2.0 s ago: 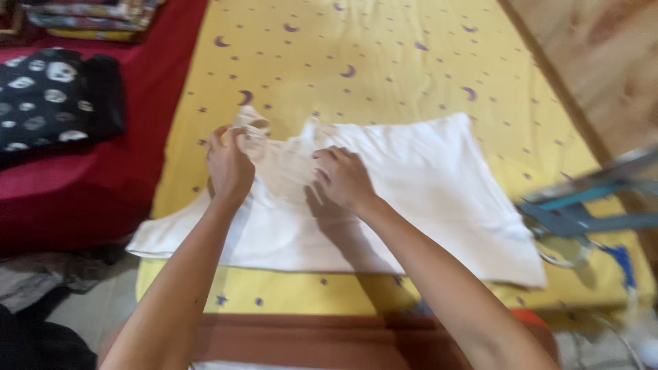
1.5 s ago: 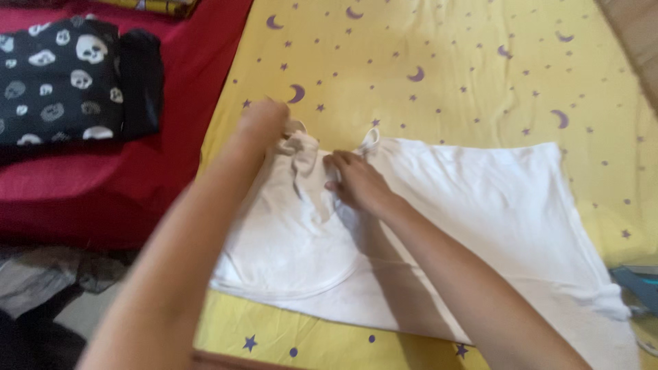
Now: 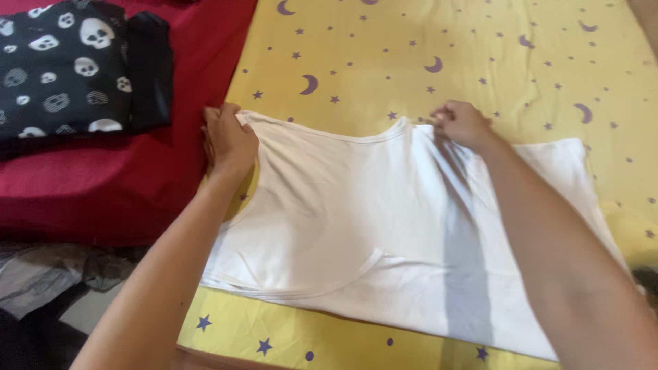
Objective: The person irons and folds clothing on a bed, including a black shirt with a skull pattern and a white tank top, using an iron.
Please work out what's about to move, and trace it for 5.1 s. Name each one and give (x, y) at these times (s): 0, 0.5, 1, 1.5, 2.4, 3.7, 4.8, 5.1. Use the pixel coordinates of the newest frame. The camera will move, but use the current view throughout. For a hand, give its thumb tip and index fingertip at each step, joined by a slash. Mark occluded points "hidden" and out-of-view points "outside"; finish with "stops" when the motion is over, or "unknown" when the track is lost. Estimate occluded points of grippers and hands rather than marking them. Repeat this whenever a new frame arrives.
white tank top: (401, 231) (387, 222) (385, 219) (408, 217) (408, 217) (408, 217) (389, 211) (394, 234)
gray and teal iron: (648, 283) (648, 283) (648, 283) (648, 283) (648, 283) (542, 198) (427, 122) (362, 195)
left hand: (248, 126)/(239, 108) (399, 131)/(384, 114) (376, 116)/(376, 93) (492, 243)/(486, 209) (558, 221)/(532, 183) (375, 157)/(352, 139) (252, 115)/(237, 93) (251, 146)/(250, 113)
right hand: (438, 120)/(436, 116) (537, 139)/(533, 135) (556, 139)/(565, 125) (551, 231)/(549, 214) (639, 258)/outside (560, 183)/(547, 168) (442, 110)/(434, 98) (389, 173)/(378, 158)

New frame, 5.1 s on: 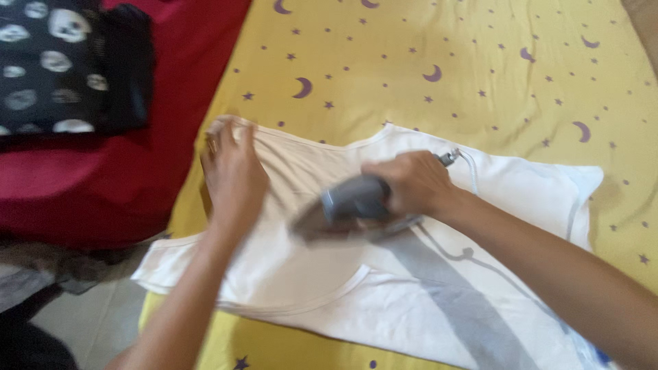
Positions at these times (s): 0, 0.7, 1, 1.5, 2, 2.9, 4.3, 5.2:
white tank top: (386, 252) (374, 237) (374, 237) (374, 237) (374, 237) (382, 249) (363, 255) (377, 259)
gray and teal iron: (355, 211) (383, 185) (512, 228) outside outside outside stops
left hand: (244, 157)/(244, 123) (250, 191)/(242, 187) (392, 205)/(379, 181) (405, 200)/(391, 170) (406, 202)/(395, 171) (372, 160)/(378, 133) (447, 237)/(432, 202) (413, 209)/(408, 188)
right hand: (383, 189)/(373, 173) (399, 167)/(405, 145) (533, 216)/(544, 197) outside outside (541, 183)/(529, 165) (576, 221)/(577, 235) (553, 227)/(556, 215)

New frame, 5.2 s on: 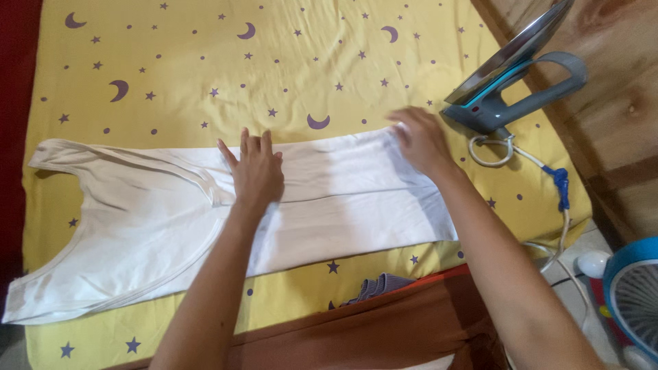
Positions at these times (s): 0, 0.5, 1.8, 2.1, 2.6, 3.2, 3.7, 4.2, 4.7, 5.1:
white tank top: (242, 211) (251, 210) (234, 215) (234, 215) (234, 215) (231, 219) (236, 226) stops
gray and teal iron: (511, 82) (511, 82) (511, 82) (475, 63) (298, 191) (272, 183) (409, 157) (330, 261) (355, 269) (498, 231)
left hand: (277, 158)/(266, 140) (267, 146)/(258, 145) (260, 201)/(233, 180) (228, 183)/(218, 167) (210, 178)/(194, 173) (233, 201)/(229, 211) (220, 209)/(215, 211) (224, 218)/(216, 230) (234, 220)/(219, 233) (323, 205)/(302, 176)
right hand: (397, 131)/(397, 120) (404, 109)/(419, 115) (499, 124)/(549, 103) (485, 69)/(509, 46) (318, 177)/(313, 155) (300, 156)/(295, 145) (427, 124)/(426, 109) (356, 207)/(351, 191) (372, 217)/(367, 195) (499, 192)/(502, 169)

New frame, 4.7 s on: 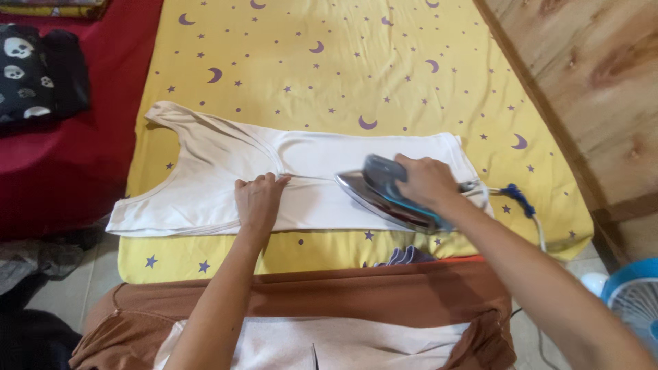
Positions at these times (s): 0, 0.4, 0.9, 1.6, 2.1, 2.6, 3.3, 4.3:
white tank top: (298, 183) (298, 183) (298, 183) (298, 183) (298, 183) (298, 183) (290, 179) (280, 185)
gray and teal iron: (391, 195) (494, 196) (528, 111) (506, 113) (503, 113) (493, 110) (499, 108) (499, 108)
left hand: (286, 180)/(272, 190) (356, 178)/(342, 155) (378, 189)/(366, 166) (380, 190)/(368, 164) (381, 191)/(369, 165) (380, 190)/(368, 165) (383, 190)/(371, 166) (310, 179)/(310, 165)
right hand: (396, 187)/(393, 171) (500, 184)/(503, 166) (543, 114)/(562, 113) (512, 121)/(517, 125) (503, 131)/(515, 131) (481, 131)/(511, 128) (441, 162)/(458, 156) (379, 165)/(387, 149)

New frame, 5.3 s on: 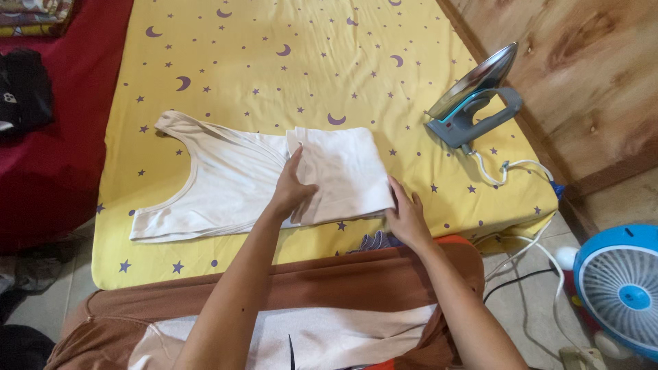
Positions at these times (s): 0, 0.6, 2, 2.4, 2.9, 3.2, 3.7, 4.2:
left hand: (315, 188)/(299, 147) (339, 173)/(325, 148) (402, 214)/(399, 187) (354, 184)/(348, 166) (321, 159)/(313, 157) (312, 157)/(306, 152) (320, 159)/(307, 142) (324, 124)/(313, 132)
right hand: (387, 210)/(390, 175) (396, 148)/(390, 142) (380, 140)/(383, 138) (369, 152)/(375, 132) (358, 158)/(363, 140) (359, 156)/(365, 137) (379, 160)/(380, 145) (381, 135)/(383, 120)

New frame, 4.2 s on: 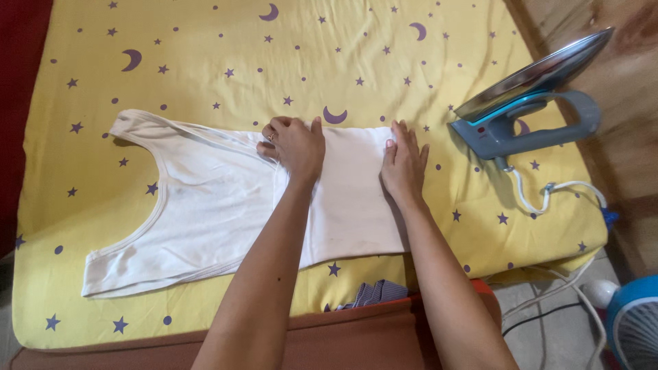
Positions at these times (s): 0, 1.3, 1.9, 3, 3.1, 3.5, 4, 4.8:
gray and teal iron: (526, 105) (525, 112) (349, 239) (374, 191) (354, 177) (407, 168) (531, 114) (477, 125)
left hand: (317, 123)/(303, 132) (279, 194)/(261, 172) (195, 164)/(215, 156) (315, 180)/(298, 177) (314, 184)/(299, 181) (306, 182)/(294, 183) stops
right hand: (388, 143)/(392, 123) (514, 135)/(543, 133) (366, 222)/(368, 217) (381, 167)/(388, 156) (370, 154)/(378, 147) (420, 139)/(430, 135) (544, 118)/(555, 122) (471, 156)/(498, 145)

